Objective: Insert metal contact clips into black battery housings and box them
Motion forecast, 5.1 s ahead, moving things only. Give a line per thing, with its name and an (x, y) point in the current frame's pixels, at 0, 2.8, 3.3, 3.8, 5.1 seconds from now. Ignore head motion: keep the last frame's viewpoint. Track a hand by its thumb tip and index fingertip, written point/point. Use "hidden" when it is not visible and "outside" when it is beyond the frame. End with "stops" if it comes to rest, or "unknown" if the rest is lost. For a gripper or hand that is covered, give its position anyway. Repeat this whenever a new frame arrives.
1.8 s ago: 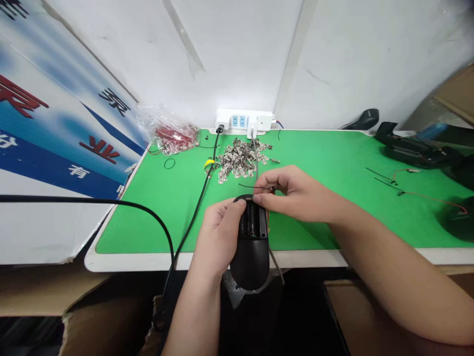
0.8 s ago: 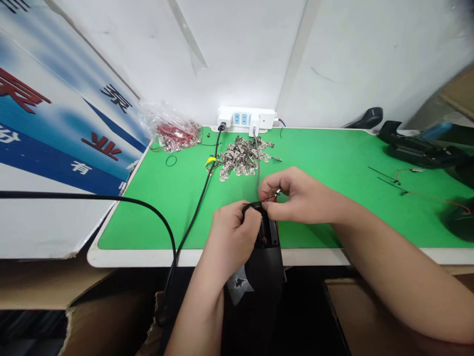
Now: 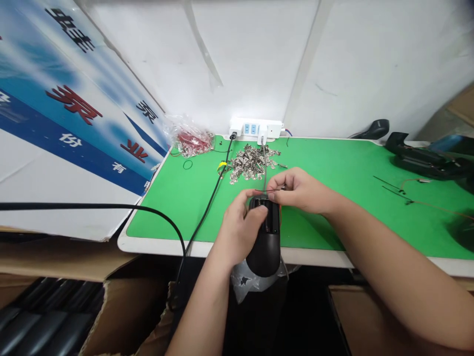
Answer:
black battery housing with wires: (464, 231) (464, 231) (447, 230) (413, 227) (264, 211)
left hand: (265, 207)/(265, 201) (280, 332)/(287, 328) unknown
right hand: (267, 201)/(272, 203) (338, 164)/(337, 165) unknown

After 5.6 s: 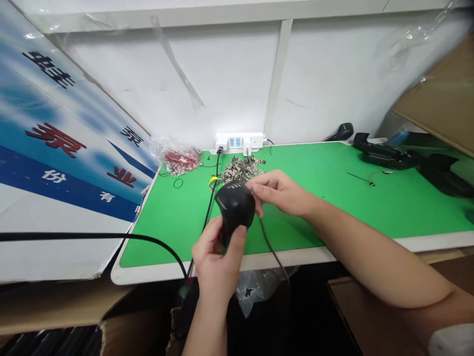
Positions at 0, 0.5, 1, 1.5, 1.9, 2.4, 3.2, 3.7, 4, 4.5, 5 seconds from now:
black battery housing with wires: (235, 211) (206, 227) (216, 225) (210, 222) (220, 220) (212, 206) (240, 249) (222, 242) (224, 241) (228, 244) (229, 244)
small metal contact clip: hidden hidden hidden hidden (235, 187) (235, 198) hidden hidden hidden hidden hidden
left hand: (243, 224)/(237, 215) (196, 216)/(201, 208) (209, 215)/(210, 210) (201, 212)/(214, 211) (212, 214)/(216, 207) (228, 221)/(210, 206) (235, 225)/(239, 212) (236, 219)/(230, 216) (238, 220)/(228, 214) stops
right hand: (251, 191)/(245, 203) (237, 191)/(234, 187) (237, 188)/(238, 188) (236, 190)/(236, 191) (236, 187)/(237, 191) (230, 196)/(239, 209) (231, 212)/(237, 219) (225, 196)/(221, 194) (224, 197)/(218, 194) (228, 196)/(226, 190) (230, 200)/(232, 198)

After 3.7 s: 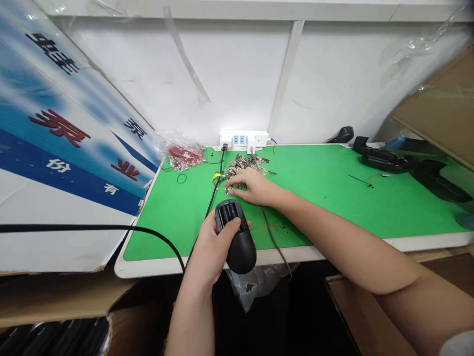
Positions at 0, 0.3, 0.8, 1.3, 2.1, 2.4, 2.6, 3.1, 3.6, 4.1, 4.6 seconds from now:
black battery housing with wires: (236, 235) (238, 236) (240, 240) (240, 240) (241, 240) (244, 238) (245, 238) (244, 235) (242, 236) (243, 241) (243, 248)
small metal contact clip: hidden hidden hidden (235, 194) (234, 187) (230, 202) (230, 205) (228, 204) (230, 203) (234, 207) (235, 210)
left hand: (244, 214)/(236, 212) (245, 216)/(234, 210) (247, 217)/(234, 209) (246, 217)/(233, 208) (247, 216)/(236, 209) (247, 215)/(241, 209) (248, 214)/(241, 206) (246, 213)/(239, 205) (237, 202)/(236, 205) (234, 206)/(236, 213) (232, 211)/(235, 218)
right hand: (229, 192)/(226, 190) (228, 194)/(222, 191) (232, 193)/(230, 187) (234, 196)/(236, 195) (239, 189)/(233, 190) (237, 202)/(229, 203) (235, 206)/(229, 211) (232, 204)/(228, 208) (233, 206)/(233, 209) (240, 209)/(242, 213) (241, 216)/(245, 217)

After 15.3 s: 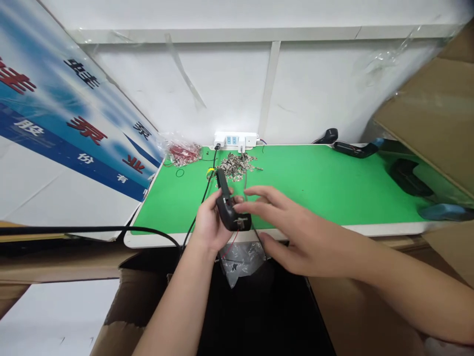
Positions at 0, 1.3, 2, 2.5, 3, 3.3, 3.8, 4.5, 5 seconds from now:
black battery housing with wires: (230, 205) (228, 208) (229, 208) (227, 208) (227, 208) (225, 209) (219, 210) (222, 209) (216, 210)
left hand: (225, 188)/(234, 193) (205, 191)/(233, 193) (206, 199)/(230, 191) (206, 198)/(229, 193) (206, 198)/(228, 192) (207, 197)/(231, 195) (197, 198)/(225, 193) (225, 207)/(222, 191) (216, 204)/(217, 193)
right hand: (264, 234)/(234, 211) (216, 199)/(224, 213) (218, 211)/(224, 215) (226, 199)/(228, 205) (229, 204)/(231, 199) (232, 223)/(225, 225) (238, 219)/(232, 232) (230, 226)/(222, 216) (223, 217)/(218, 220)

